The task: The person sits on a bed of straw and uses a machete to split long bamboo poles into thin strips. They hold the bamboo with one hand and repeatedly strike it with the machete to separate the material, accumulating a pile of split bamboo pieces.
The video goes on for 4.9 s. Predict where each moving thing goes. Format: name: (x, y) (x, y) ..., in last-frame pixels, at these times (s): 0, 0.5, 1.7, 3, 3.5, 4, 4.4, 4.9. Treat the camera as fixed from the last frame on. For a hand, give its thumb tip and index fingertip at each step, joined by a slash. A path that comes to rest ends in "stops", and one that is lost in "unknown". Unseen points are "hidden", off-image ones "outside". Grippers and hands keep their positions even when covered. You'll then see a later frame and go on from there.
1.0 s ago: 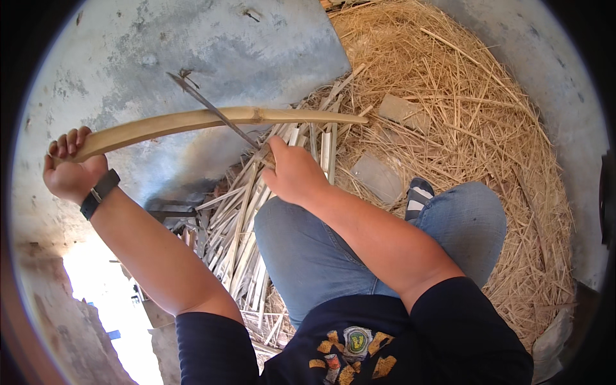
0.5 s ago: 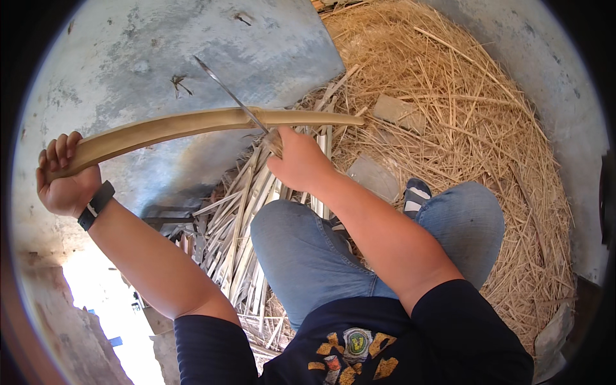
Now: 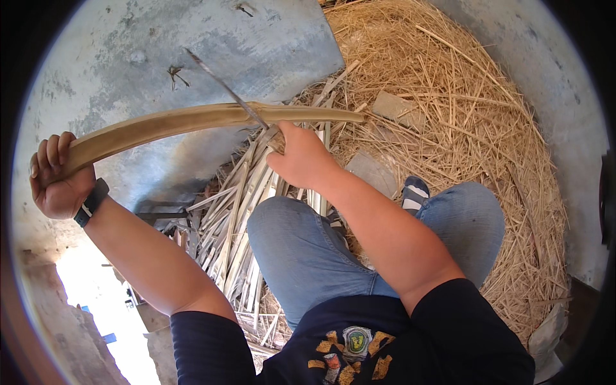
long bamboo slat: (193, 118) (190, 126) (196, 123) (190, 116) (192, 97) (190, 105) (188, 107) (187, 111)
machete: (246, 108) (275, 111) (278, 114) (309, 118) (308, 111) (286, 117) (300, 118) (273, 119)
left hand: (35, 177)/(40, 177) (39, 188)/(44, 190) (40, 179)/(44, 179) (37, 161)/(42, 156) (40, 127)/(44, 120) (39, 137)/(43, 131) (40, 141)/(43, 135) (40, 149)/(44, 144)
right hand: (283, 154)/(283, 135) (293, 152)/(294, 146) (288, 160)/(292, 150) (308, 147)/(315, 148) (303, 139)/(311, 139) (289, 148)/(295, 150) (292, 150)/(298, 148) (281, 155)/(287, 154)

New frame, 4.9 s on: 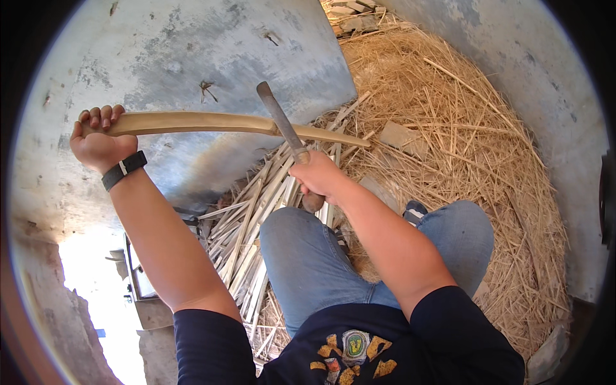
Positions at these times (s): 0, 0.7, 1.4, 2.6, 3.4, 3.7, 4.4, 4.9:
long bamboo slat: (221, 122) (225, 122) (225, 117) (226, 114) (237, 102) (241, 96) (235, 109) (227, 122)
machete: (292, 139) (300, 141) (314, 141) (316, 138) (298, 130) (310, 126) (273, 119) (253, 135)
left hand: (82, 122)/(88, 119) (88, 120)/(94, 117) (86, 115)/(91, 109) (78, 116)/(88, 106) (80, 87)/(88, 83) (85, 81)/(93, 76) (81, 102)/(90, 96) (77, 127)/(85, 120)
right hand: (296, 171)/(301, 170) (300, 172)/(306, 168) (307, 171)/(312, 169) (311, 168)/(315, 166) (291, 164)/(295, 161) (293, 159)/(300, 158) (292, 163)/(301, 152) (291, 173)/(295, 165)

